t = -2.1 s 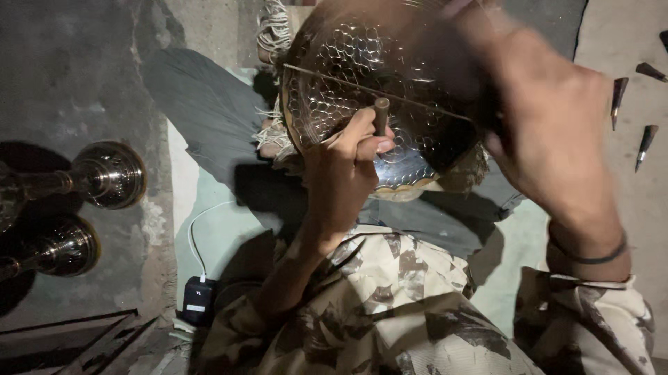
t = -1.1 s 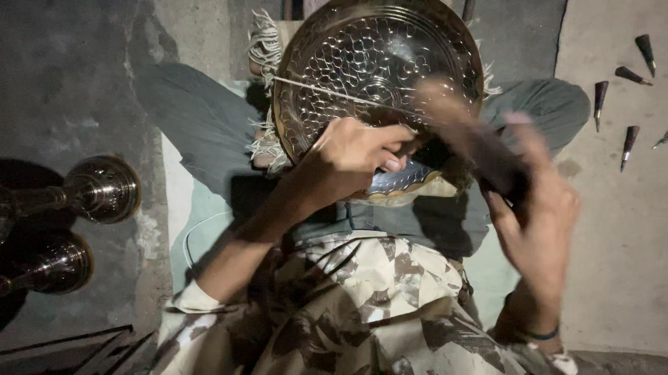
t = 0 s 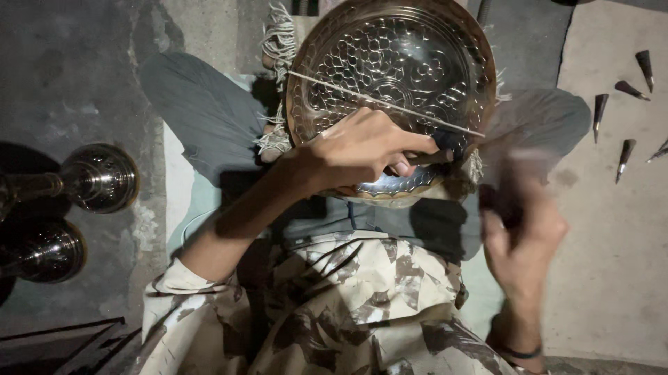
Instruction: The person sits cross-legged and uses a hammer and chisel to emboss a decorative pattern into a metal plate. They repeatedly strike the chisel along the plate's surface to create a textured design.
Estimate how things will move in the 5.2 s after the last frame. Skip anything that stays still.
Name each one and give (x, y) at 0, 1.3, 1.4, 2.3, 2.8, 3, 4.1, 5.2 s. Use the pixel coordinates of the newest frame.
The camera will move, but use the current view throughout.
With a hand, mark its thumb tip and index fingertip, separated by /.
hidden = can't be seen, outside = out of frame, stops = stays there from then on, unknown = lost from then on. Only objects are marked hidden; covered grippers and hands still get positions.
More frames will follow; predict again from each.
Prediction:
flat wooden mallet stick: (514, 167) (381, 117) (391, 116) (388, 74) (393, 115) (395, 106) (427, 111) (537, 150)
small metal chisel: (426, 159) (358, 145) (363, 145) (369, 136) (365, 145) (365, 139) (394, 144) (394, 129)
left hand: (410, 165)/(431, 147) (370, 153)/(366, 150) (379, 150)/(374, 141) (373, 147)/(366, 127) (378, 151)/(363, 140) (381, 147)/(367, 140) (399, 140)/(392, 144) (402, 133)/(403, 128)
right hand: (473, 200)/(525, 148) (478, 115)/(409, 78) (496, 123)/(424, 80) (494, 103)/(426, 73) (495, 103)/(418, 74) (496, 116)/(425, 77) (513, 135)/(460, 65) (490, 191)/(531, 170)

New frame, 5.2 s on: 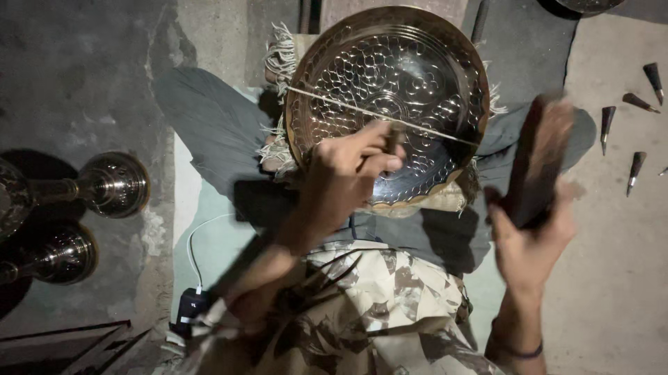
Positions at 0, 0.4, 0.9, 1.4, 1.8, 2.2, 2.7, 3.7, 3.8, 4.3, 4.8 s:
flat wooden mallet stick: (540, 161) (478, 82) (396, 121) (435, 113) (548, 150) (560, 187) (546, 163) (373, 128) (349, 123) (346, 92) (629, 56)
small metal chisel: (394, 140) (374, 147) (378, 152) (407, 146) (435, 161) (436, 189) (400, 146) (372, 153) (366, 157) (359, 158) (187, 79)
left hand: (402, 144)/(402, 139) (390, 153)/(382, 154) (386, 152)/(389, 161) (408, 151)/(409, 140) (428, 171)/(443, 150) (424, 172)/(464, 174) (403, 142)/(412, 129) (380, 163)/(376, 155) (379, 164)/(372, 160) (379, 168)/(364, 160) (210, 76)/(194, 68)
right hand: (492, 202)/(534, 182) (513, 122)/(540, 59) (518, 110)/(426, 69) (506, 152)/(455, 85) (514, 183)/(553, 123) (489, 216)/(558, 184) (497, 200)/(549, 177) (443, 112)/(387, 86) (460, 92)/(366, 77) (456, 84)/(375, 43) (554, 98)/(633, 62)

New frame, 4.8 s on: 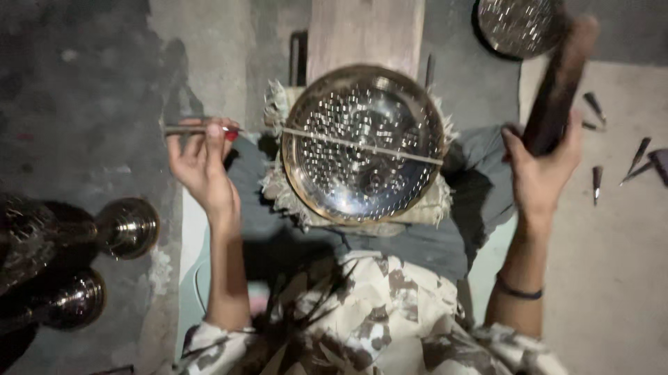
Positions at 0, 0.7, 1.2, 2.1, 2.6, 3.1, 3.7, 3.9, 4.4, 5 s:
flat wooden mallet stick: (558, 89) (501, 129) (510, 131) (495, 105) (513, 91) (523, 145) (495, 143) (479, 143) stops
small metal chisel: (198, 129) (256, 106) (260, 108) (264, 110) (264, 110) (259, 110) (250, 115) (224, 123) (297, 150) (370, 146)
left hand: (218, 126)/(203, 120) (269, 91)/(259, 83) (270, 95)/(262, 88) (268, 108)/(265, 93) (268, 109)/(266, 93) (266, 104)/(259, 93) (259, 110)/(251, 103) (239, 117)/(227, 110) (315, 164)/(310, 141) (368, 162)/(375, 143)
right hand: (507, 124)/(564, 93) (466, 138)/(509, 119) (461, 166)/(493, 146) (443, 152)/(479, 129) (455, 141)/(496, 121) (489, 154)/(525, 147) (469, 162)/(506, 149) (460, 167)/(496, 148) (461, 170)/(493, 152) (464, 173)/(496, 153)

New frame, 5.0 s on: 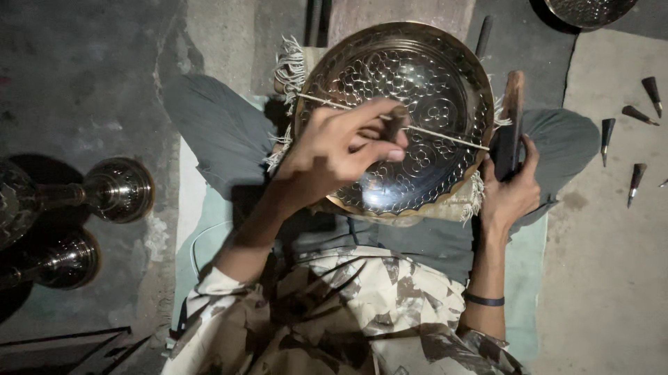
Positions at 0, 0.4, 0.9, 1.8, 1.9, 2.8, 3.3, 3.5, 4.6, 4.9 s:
flat wooden mallet stick: (509, 126) (579, 124) (519, 93) (459, 55) (455, 55) (481, 158) (511, 191) (550, 171) (403, 107) (414, 75)
small metal chisel: (395, 125) (411, 122) (415, 121) (380, 118) (382, 121) (426, 147) (424, 139) (409, 127) (376, 129) (373, 125)
left hand: (390, 144)/(401, 121) (393, 128)/(410, 101) (384, 134)/(417, 102) (384, 138)/(383, 128) (384, 136)/(384, 130) (392, 142)/(443, 129) (390, 141)/(437, 133) (394, 127)/(420, 109) (374, 136)/(373, 120) (376, 137)/(376, 131)
right hand: (488, 158)/(528, 140) (525, 178)/(575, 154) (522, 152)/(565, 86) (481, 111)/(460, 18) (485, 126)/(445, 48) (491, 210)/(527, 160) (471, 237)/(536, 197) (488, 216)/(564, 190) (476, 136)/(423, 77) (480, 138)/(430, 72)

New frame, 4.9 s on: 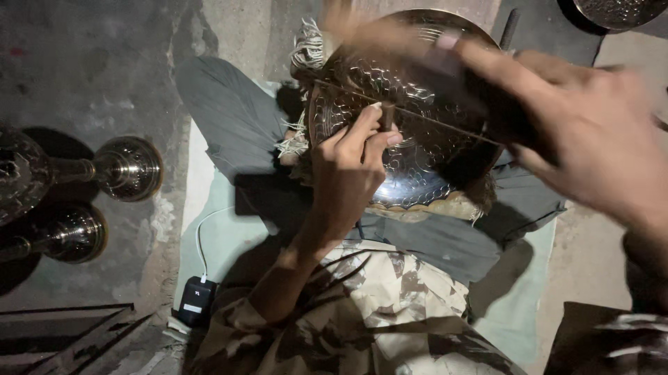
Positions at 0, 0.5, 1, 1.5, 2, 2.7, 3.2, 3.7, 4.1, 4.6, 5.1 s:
flat wooden mallet stick: (433, 68) (445, 106) (503, 154) (523, 182) (487, 147) (437, 100) (401, 66) (390, 77) (442, 95) (502, 151) (558, 175)
small metal chisel: (386, 118) (404, 122) (426, 138) (427, 135) (432, 135) (406, 121) (374, 122) (368, 131) (404, 123) (430, 151) (405, 127)
left hand: (389, 130)/(389, 124) (395, 135)/(400, 130) (399, 134)/(446, 123) (406, 132)/(445, 119) (403, 130)/(447, 117) (396, 137)/(406, 112) (371, 140)/(377, 140) (373, 138)/(377, 138) (395, 139)/(398, 128) (400, 153)/(446, 135) (400, 139)/(410, 121)
right hand: (495, 137)/(449, 65) (518, 168)/(487, 74) (484, 202)/(535, 144) (476, 233)/(540, 191) (506, 203)/(543, 140) (503, 153)/(480, 80) (509, 104)/(423, 70) (482, 132)/(422, 58) (483, 158)/(466, 67) (486, 225)/(508, 157) (492, 224)/(572, 193)

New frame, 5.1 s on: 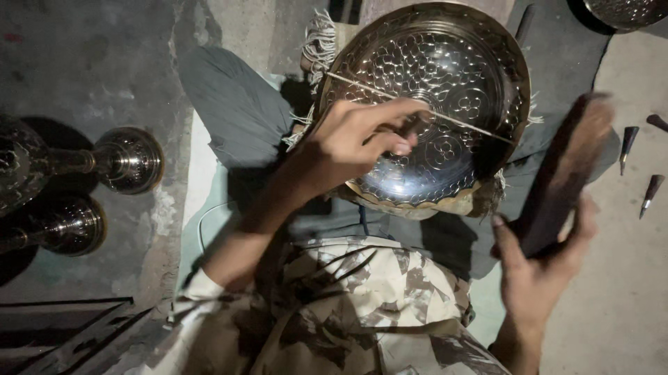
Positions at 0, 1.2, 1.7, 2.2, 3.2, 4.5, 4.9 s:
flat wooden mallet stick: (564, 175) (400, 88) (411, 102) (546, 76) (536, 188) (496, 214) (475, 207)
small metal chisel: (413, 123) (374, 125) (383, 130) (390, 122) (437, 163) (441, 187) (437, 174)
left hand: (408, 136)/(419, 117) (378, 134)/(380, 130) (389, 139)/(387, 132) (381, 136)/(393, 136) (430, 158)/(450, 152) (434, 184)/(467, 180) (426, 171)/(455, 167)
right hand: (496, 222)/(578, 193) (483, 128)/(420, 66) (501, 150)/(436, 75) (524, 141)/(591, 49) (473, 241)/(520, 189) (462, 242)/(524, 219) (458, 250)/(500, 206)

